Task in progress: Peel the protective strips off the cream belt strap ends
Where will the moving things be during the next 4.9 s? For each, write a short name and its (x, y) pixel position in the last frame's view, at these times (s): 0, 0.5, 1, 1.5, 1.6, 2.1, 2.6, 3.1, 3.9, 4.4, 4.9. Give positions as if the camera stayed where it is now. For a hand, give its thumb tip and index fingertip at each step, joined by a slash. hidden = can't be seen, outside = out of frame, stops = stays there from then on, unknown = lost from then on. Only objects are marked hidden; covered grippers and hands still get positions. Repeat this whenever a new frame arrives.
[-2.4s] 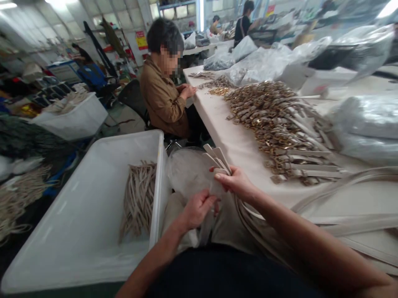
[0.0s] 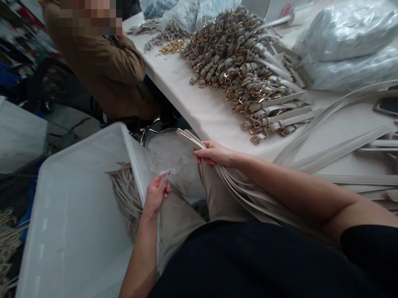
bunch of cream belt straps: (221, 170) (210, 197) (205, 188) (204, 182) (205, 180) (208, 176) (209, 175) (206, 179) (207, 190) (207, 192) (223, 189)
clear plastic protective strip: (167, 173) (177, 234) (174, 191) (178, 174) (177, 177) (185, 191) (189, 197) (161, 188) (155, 190) (158, 193) (157, 194)
left hand: (168, 177)/(170, 174) (183, 208)/(182, 195) (178, 193)/(172, 184) (155, 219)/(144, 215) (179, 188)/(171, 180) (188, 209)/(186, 205) (197, 236)/(198, 234) (156, 199)/(155, 204) (151, 184)/(154, 190) (168, 189)/(170, 190) (170, 190)/(174, 189)
right hand: (191, 154)/(196, 153) (167, 192)/(172, 187) (173, 178)/(171, 173) (179, 168)/(175, 164) (178, 169)/(174, 164) (182, 159)/(179, 156) (184, 159)/(180, 156) (176, 155)/(176, 163) (176, 186)/(184, 181) (175, 195)/(183, 186) (190, 191)/(188, 182)

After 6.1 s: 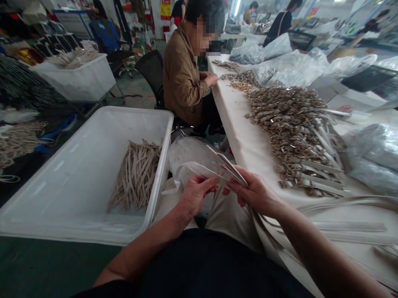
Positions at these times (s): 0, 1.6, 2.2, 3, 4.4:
bunch of cream belt straps: (252, 203) (267, 195) (301, 202) (262, 175) (264, 185)
clear plastic protective strip: (193, 172) (210, 172) (211, 180) (233, 226) (212, 222)
single cream belt strap: (208, 171) (221, 186) (211, 180) (233, 226) (212, 222)
left hand: (217, 176)/(214, 176) (217, 177)/(213, 178) (167, 128)/(168, 124) (230, 185)/(232, 180) (200, 170)/(205, 179)
right hand: (228, 182)/(220, 168) (222, 187)/(217, 187) (291, 193)/(266, 186) (256, 146)/(250, 149) (245, 164)/(239, 166)

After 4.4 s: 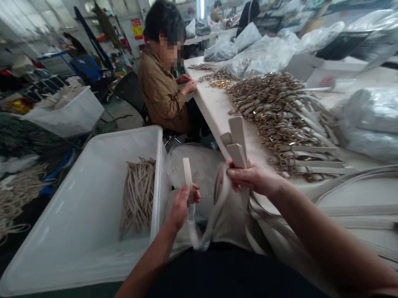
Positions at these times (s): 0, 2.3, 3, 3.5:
bunch of cream belt straps: (245, 190) (240, 175) stops
left hand: (186, 185)/(195, 190) (190, 193)/(188, 192) (195, 184)/(193, 184) unknown
right hand: (221, 172)/(220, 173) (226, 155)/(218, 166) (223, 159)/(217, 165) (222, 159)/(216, 165)

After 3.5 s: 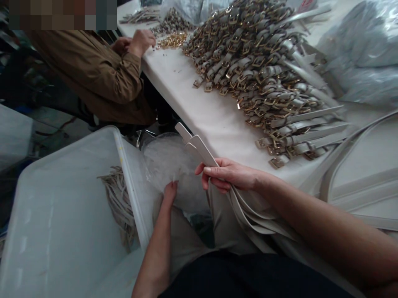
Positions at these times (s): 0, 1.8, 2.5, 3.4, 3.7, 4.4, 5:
bunch of cream belt straps: (231, 190) (213, 203) (209, 201) (208, 208) (212, 209) (216, 219) (193, 291)
clear plastic protective strip: hidden (183, 187) (189, 209) (142, 192) (149, 199) (138, 211) outside
single cream belt strap: hidden hidden hidden (168, 200) (169, 196) (163, 206) outside
right hand: (202, 170)/(196, 174) (177, 185)/(184, 189) (180, 188)/(180, 190) (176, 200)/(180, 193) (178, 196)/(180, 194) (173, 213)/(166, 198) (128, 290)/(129, 257)

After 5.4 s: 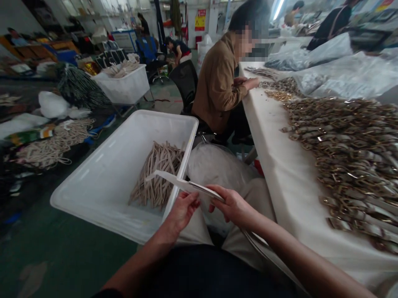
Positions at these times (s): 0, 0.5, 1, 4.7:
bunch of cream belt straps: (239, 222) (240, 221) (258, 228) (279, 197)
clear plastic protective strip: (177, 181) (191, 187) (199, 192) (234, 198)
single cream belt strap: (190, 187) (200, 193) (213, 197) (241, 191)
left hand: (198, 192)/(195, 191) (208, 196)/(207, 194) (205, 193)/(203, 191) (225, 208)/(219, 213)
right hand: (211, 200)/(203, 190) (216, 201)/(208, 191) (223, 203)/(216, 197) (258, 168)/(262, 173)

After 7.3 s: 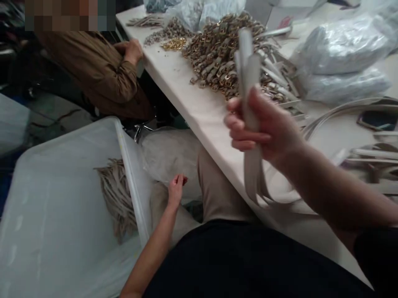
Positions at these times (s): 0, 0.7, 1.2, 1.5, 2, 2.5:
bunch of cream belt straps: (252, 161) (205, 153) (206, 154) (204, 156) (196, 174) (195, 184)
clear plastic protective strip: hidden hidden hidden (175, 172) (152, 177) (135, 149)
left hand: (184, 172)/(187, 179) (182, 163)/(183, 164) (184, 161)/(186, 165) (174, 165)/(177, 168) (141, 151)/(143, 150) (88, 124)/(104, 127)
right hand: (252, 86)/(231, 107) (189, 126)/(184, 137) (187, 127)/(183, 137) (184, 129)/(182, 139) (160, 168)/(157, 162) (163, 172)/(164, 175)

